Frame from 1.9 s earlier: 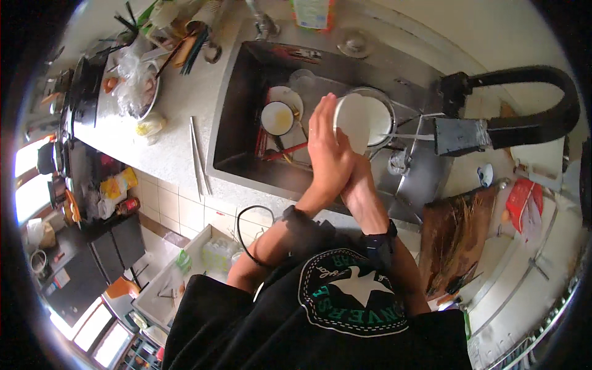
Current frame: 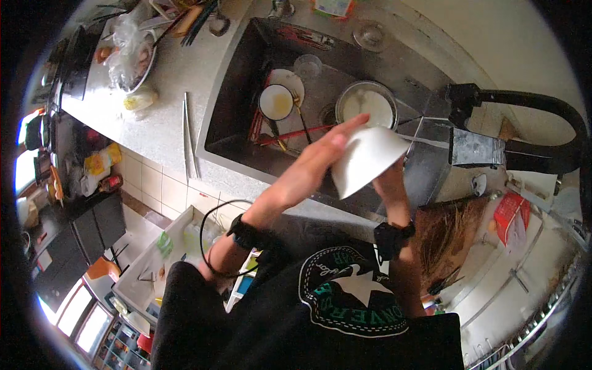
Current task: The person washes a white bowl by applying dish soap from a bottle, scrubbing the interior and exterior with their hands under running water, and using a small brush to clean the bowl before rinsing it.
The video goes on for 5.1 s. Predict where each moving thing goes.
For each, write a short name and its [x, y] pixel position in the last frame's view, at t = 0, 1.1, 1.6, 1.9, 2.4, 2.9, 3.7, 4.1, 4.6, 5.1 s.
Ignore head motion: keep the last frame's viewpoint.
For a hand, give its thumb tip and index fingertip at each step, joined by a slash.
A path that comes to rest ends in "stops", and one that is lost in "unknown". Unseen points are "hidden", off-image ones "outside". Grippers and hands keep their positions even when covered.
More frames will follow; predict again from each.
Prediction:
white ceramic bowl: [366, 159] [356, 148] [355, 132] [367, 135] [386, 128] [369, 145] [376, 124] [401, 159] [378, 123] [386, 127]
left hand: [344, 136]/[363, 126] [347, 133]/[345, 117] [344, 128]/[345, 126] [353, 126]/[360, 107] [378, 126]/[381, 115] [360, 125]/[370, 119] [364, 108]/[366, 101] [400, 156]/[407, 146] [372, 107]/[372, 94] [381, 90]/[396, 96]
right hand: [365, 153]/[367, 144] [371, 145]/[384, 126] [380, 146]/[393, 111] [391, 140]/[396, 116] [388, 144]/[395, 130] [387, 135]/[387, 129] [390, 145]/[390, 128] [416, 147]/[421, 128] [408, 123]/[396, 111] [417, 124]/[403, 113]

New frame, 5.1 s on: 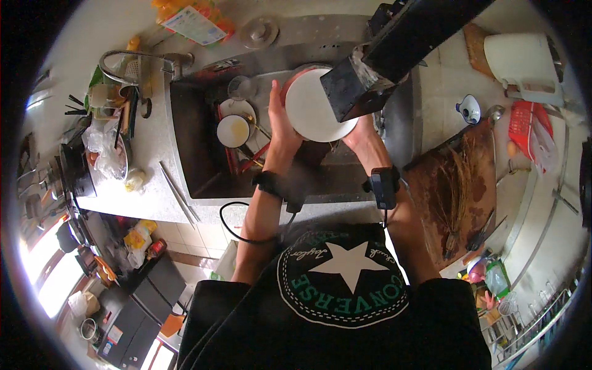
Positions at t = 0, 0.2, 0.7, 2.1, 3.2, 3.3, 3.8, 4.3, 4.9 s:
white ceramic bowl: [318, 105] [320, 101] [323, 104] [328, 126] [342, 122] [333, 121] [341, 111] [324, 117] [342, 104]
left hand: [281, 78]/[308, 71] [282, 85]/[305, 78] [286, 92]/[301, 81] [312, 116]/[317, 112] [317, 93]/[336, 95] [304, 95]/[328, 96] [308, 95]/[325, 98] [304, 114]/[308, 109] [314, 98]/[323, 100]
right hand: [356, 83]/[336, 80] [361, 82]/[343, 78] [368, 87]/[342, 80] [341, 110]/[337, 99] [361, 122]/[358, 102] [352, 125]/[347, 103] [356, 119]/[351, 97] [348, 114]/[336, 98] [357, 109]/[349, 93]

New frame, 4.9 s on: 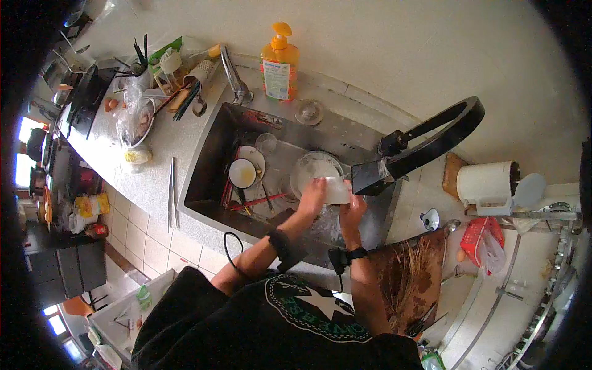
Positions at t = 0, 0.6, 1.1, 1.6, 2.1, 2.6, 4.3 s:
white ceramic bowl: [335, 191] [324, 193] [338, 198] [342, 203] [333, 191] [323, 189] [329, 189]
left hand: [318, 179]/[321, 183] [313, 174]/[325, 181] [338, 183]/[341, 174] [333, 190]/[340, 180] [319, 177]/[326, 179] [310, 165]/[319, 179] [320, 195]/[314, 185]
right hand: [344, 199]/[344, 184] [343, 194]/[336, 178] [349, 186]/[343, 181] [360, 194]/[361, 190] [347, 190]/[348, 180] [329, 201]/[328, 181] [346, 194]/[349, 186]

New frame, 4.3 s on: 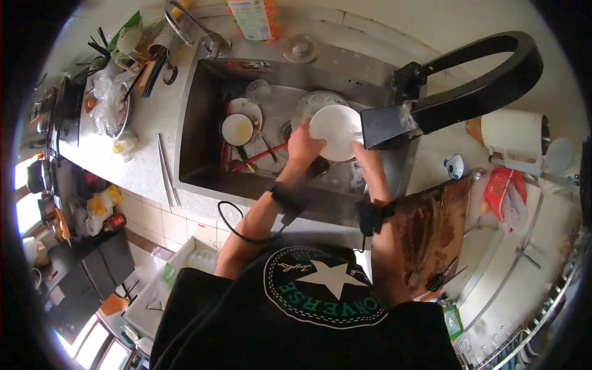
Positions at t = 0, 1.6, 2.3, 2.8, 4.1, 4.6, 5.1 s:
white ceramic bowl: [336, 132] [323, 138] [316, 142] [323, 134] [319, 135] [320, 149] [320, 140]
left hand: [326, 140]/[319, 129] [342, 170]/[344, 161] [327, 168]/[333, 159] [322, 158]/[322, 152] [322, 161]/[327, 153] [334, 168]/[337, 152] [332, 181]/[343, 156]
right hand: [356, 136]/[359, 127] [335, 135]/[342, 125] [328, 141]/[335, 129] [335, 140]/[332, 134] [330, 135]/[333, 129] [333, 142]/[332, 141] [333, 135]/[329, 134]

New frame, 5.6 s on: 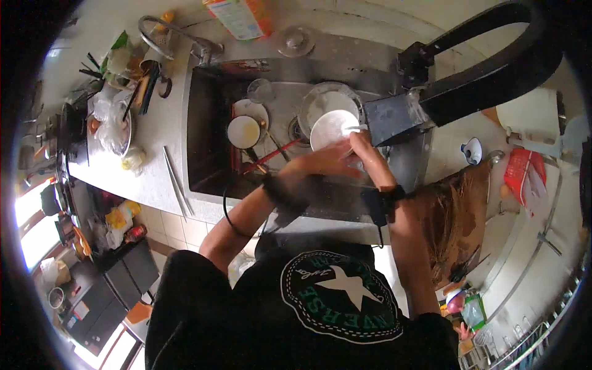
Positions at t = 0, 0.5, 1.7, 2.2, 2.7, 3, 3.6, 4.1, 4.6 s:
left hand: [359, 176]/[365, 142] [348, 165]/[351, 131] [336, 168]/[343, 137] [336, 160]/[339, 132] [338, 176]/[343, 146] [345, 168]/[353, 138] [332, 172]/[342, 143] [337, 184]/[350, 165] [316, 151]/[325, 136]
right hand: [349, 132]/[341, 133] [346, 130]/[340, 130] [344, 135]/[341, 128] [346, 130]/[344, 128] [350, 134]/[343, 140] [344, 134]/[341, 135] [343, 134]/[340, 139] [349, 139]/[353, 138] [347, 133]/[354, 128]

